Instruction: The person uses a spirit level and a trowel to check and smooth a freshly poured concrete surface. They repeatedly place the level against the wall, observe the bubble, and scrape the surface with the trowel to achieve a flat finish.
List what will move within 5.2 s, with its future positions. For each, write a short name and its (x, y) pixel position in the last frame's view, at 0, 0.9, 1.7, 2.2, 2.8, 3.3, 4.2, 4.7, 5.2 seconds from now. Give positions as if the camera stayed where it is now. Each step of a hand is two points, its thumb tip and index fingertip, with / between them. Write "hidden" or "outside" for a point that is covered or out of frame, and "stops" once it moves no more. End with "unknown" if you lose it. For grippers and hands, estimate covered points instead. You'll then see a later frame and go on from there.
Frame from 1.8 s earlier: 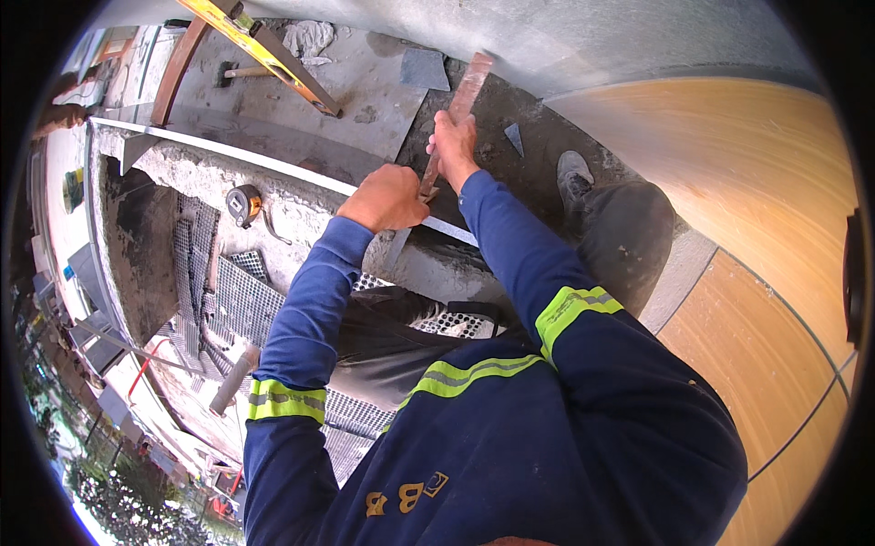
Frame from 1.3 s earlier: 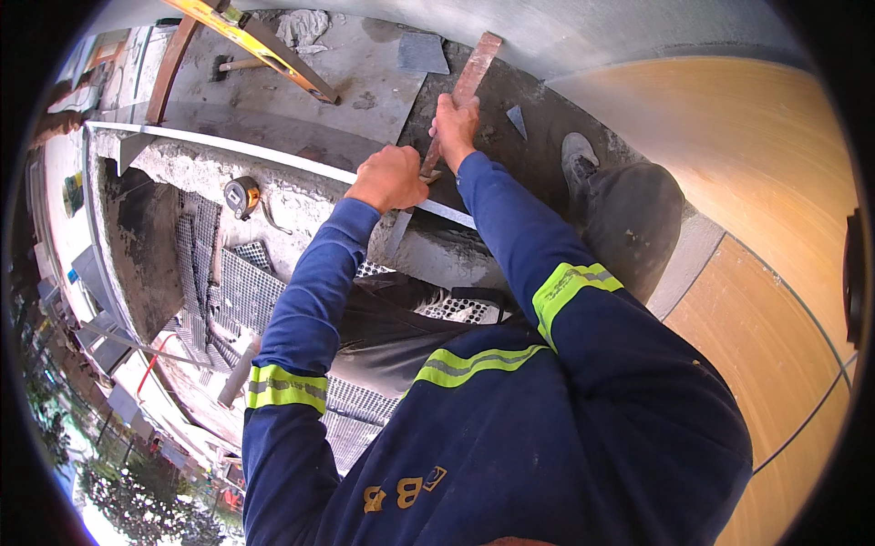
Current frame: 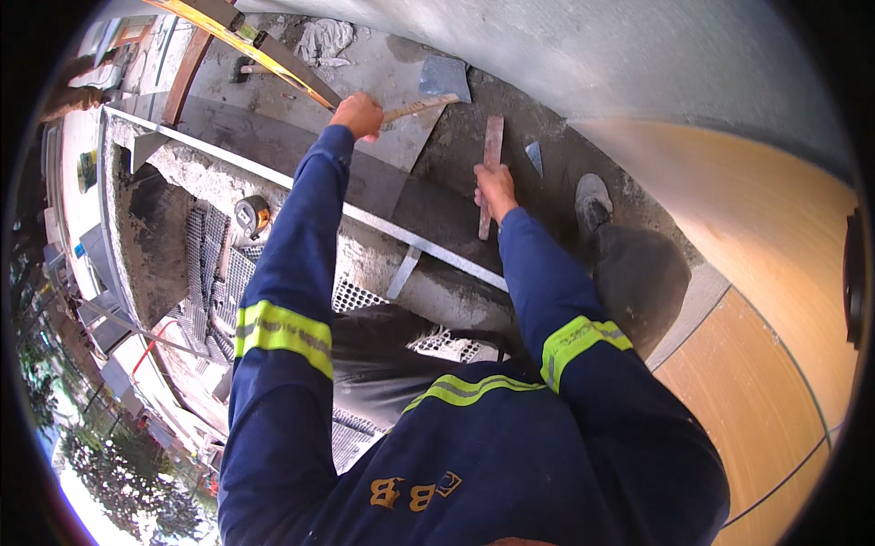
reddish-brown wooden slat: (489, 175) (490, 177) (476, 160) (470, 154) (466, 162) (453, 181) (447, 181) (461, 144) (457, 147)
thin light wooden stick: (410, 109) (381, 97) stops
gray tile offcut: (444, 78) (445, 67) (493, 38) (490, 44) (492, 46) (493, 49) stops
left hand: (378, 120)/(372, 127) (470, 86)/(417, 65) (521, 55)/(454, 32) (503, 62)/(494, 61) (517, 66)/(457, 37) (521, 67)/(461, 36) (517, 61)/(466, 33) (446, 129)/(432, 121) (433, 222)/(427, 210)
right hand: (477, 164)/(483, 169) (488, 171)/(486, 172) (465, 116)/(467, 119) (462, 110)/(465, 116) (460, 104)/(468, 113) (462, 102)/(470, 108) (449, 116)/(464, 109) (455, 107)/(465, 113) (456, 100)/(466, 106)

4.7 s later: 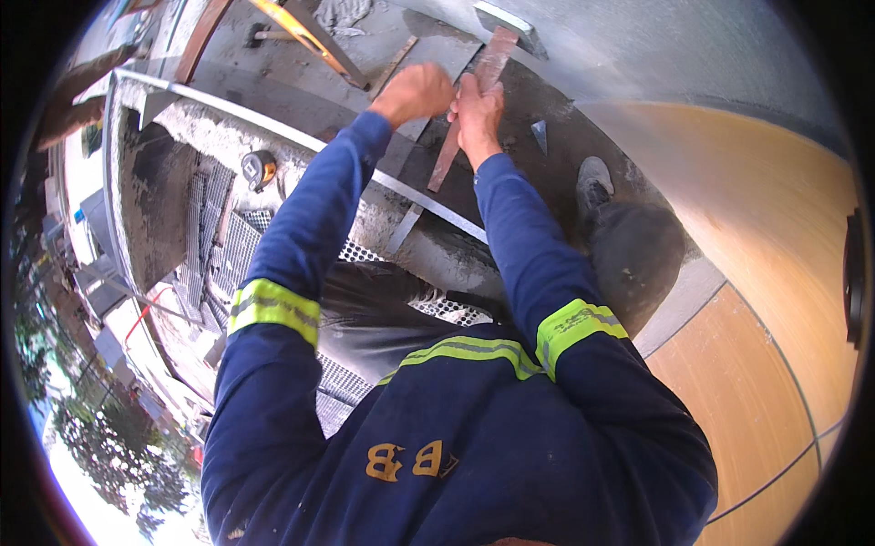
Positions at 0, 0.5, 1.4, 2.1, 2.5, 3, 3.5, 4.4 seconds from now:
yellow-orange spirit level: (290, 16) (290, 16) (290, 16) (290, 16) (290, 16) (260, 3) (203, 73) (179, 98)
left hand: (454, 96)/(441, 89) (436, 185)/(431, 173) (437, 182)/(430, 167) (435, 182)/(431, 169) (423, 149)/(407, 135) outside (222, 16)/(191, 3) (260, 87)/(235, 74)
right hand: (464, 76)/(474, 83) (466, 70)/(475, 78) (466, 71)/(477, 75) (452, 103)/(460, 108) (458, 97)/(457, 109) (476, 106)/(496, 100) (456, 110)/(461, 92) (430, 156)/(423, 144)

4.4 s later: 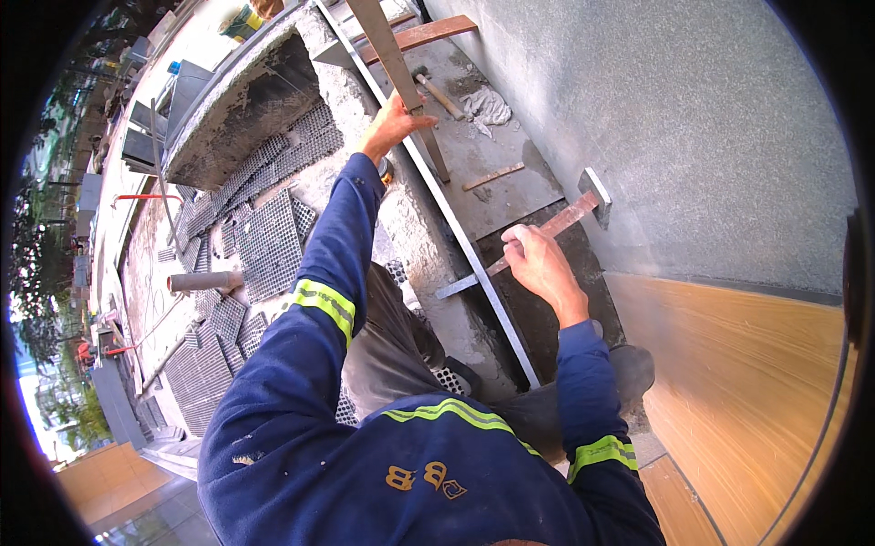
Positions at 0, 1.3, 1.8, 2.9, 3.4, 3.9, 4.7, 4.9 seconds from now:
yellow-orange spirit level: (398, 75) (426, 34) (396, 52) (416, 46) (401, 73) (384, 78) (430, 79) (412, 68)
left hand: (437, 120)/(425, 96) (435, 119)/(442, 98) (454, 140)/(451, 113) (430, 136)/(434, 110) (432, 131)/(426, 132) (438, 152)/(438, 140) (453, 166)/(453, 152) (441, 167)/(438, 153)
right hand: (514, 246)/(513, 237) (505, 229)/(510, 206) (413, 107)/(423, 82) unknown

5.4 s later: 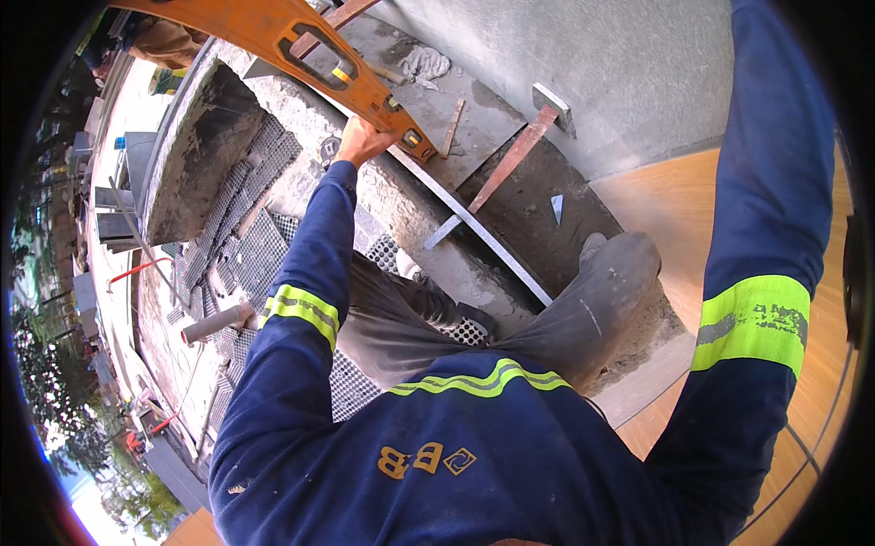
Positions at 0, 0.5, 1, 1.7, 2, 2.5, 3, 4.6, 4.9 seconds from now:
yellow-orange spirit level: (319, 57) (300, 56) (279, 69) (334, 64) (328, 63) (320, 63) (319, 72) (305, 56) (394, 21)
left hand: (400, 132)/(391, 115) (389, 137)/(383, 123) (391, 131)/(385, 115) (391, 135)/(386, 119) (390, 138)/(384, 118) (388, 134)/(380, 117) (387, 139)/(379, 123) (394, 128)/(387, 112) (396, 103)/(383, 82)
right hand: outside outside (407, 131)/(401, 121) (409, 132)/(404, 126) (408, 131)/(406, 126) (406, 130)/(404, 125) (412, 57)/(421, 72) (382, 110)/(374, 88) (390, 57)/(401, 47)

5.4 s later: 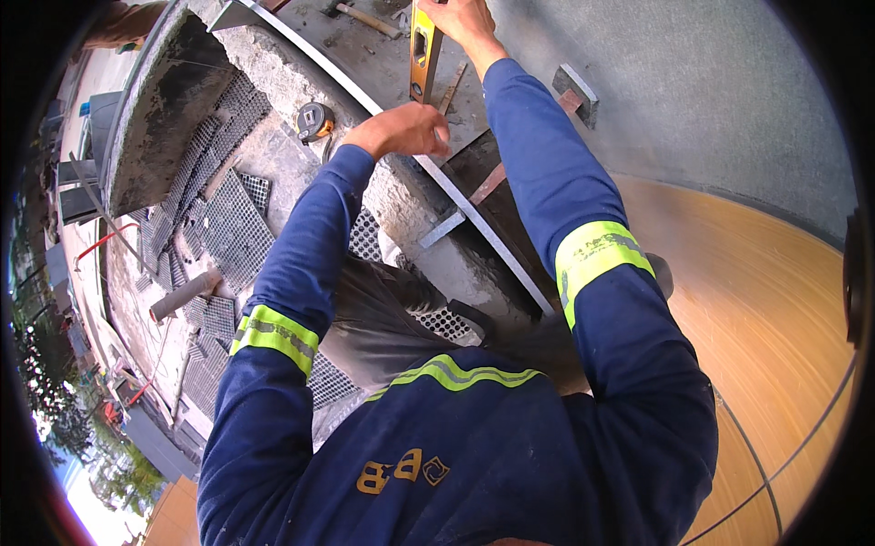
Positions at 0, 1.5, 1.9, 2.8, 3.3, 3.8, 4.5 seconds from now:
reddish-brown wooden slat: (500, 173) (535, 144) (540, 144) (529, 140) (538, 136) (524, 115) (533, 115)
gray tile offcut: (576, 94) (576, 94) (576, 94) (576, 94) (576, 94) (576, 94) (561, 120)
yellow-orange spirit level: (428, 20) outside stops
left hand: (446, 152)/(441, 138) (461, 220)/(452, 206) (462, 218)/(453, 204) (459, 220)/(446, 207) (488, 152)/(480, 135) (503, 145)/(486, 138) (504, 153)/(493, 142)
right hand: outside (502, 136)/(500, 144) (505, 138)/(502, 145) (490, 138)/(488, 146) (492, 139)/(483, 147) (499, 158)/(492, 151) (570, 131)/(563, 131)

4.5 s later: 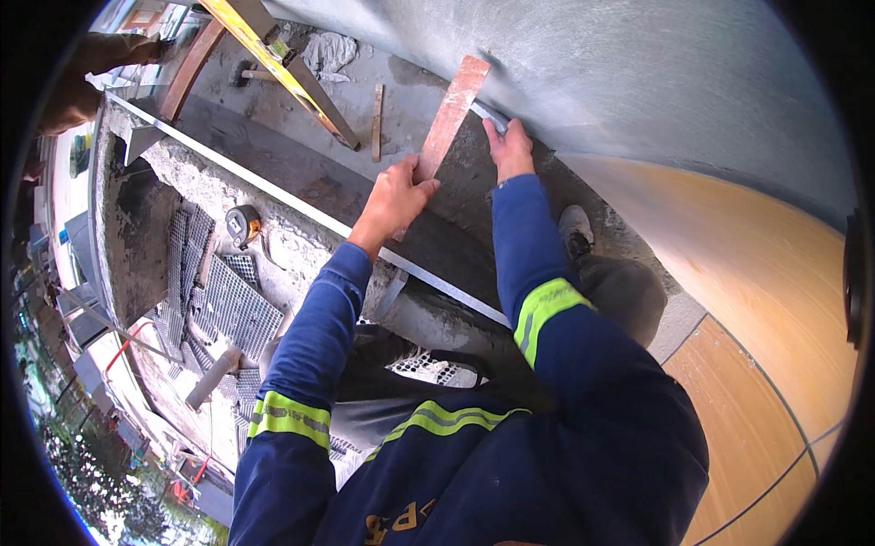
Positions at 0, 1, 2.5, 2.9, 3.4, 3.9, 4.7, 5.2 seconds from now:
reddish-brown wooden slat: (437, 142) (464, 140) (472, 151) (472, 150) (470, 155) (460, 163) stops
gray tile offcut: (491, 117) (543, 86) (542, 78) stops
left hand: (434, 185)/(420, 175) (448, 189)/(437, 171) (459, 195)/(447, 205) (457, 193)/(443, 189) (459, 194)/(453, 204) (436, 243)/(420, 211) (433, 245)/(424, 220) (435, 239)/(426, 217)
right hand: (514, 117)/(508, 118) (533, 102)/(549, 87) (540, 85)/(537, 80) (509, 70)/(513, 70) (517, 80)/(493, 86) (510, 80)/(491, 86) (487, 66)/(488, 71) (489, 62)/(491, 68)

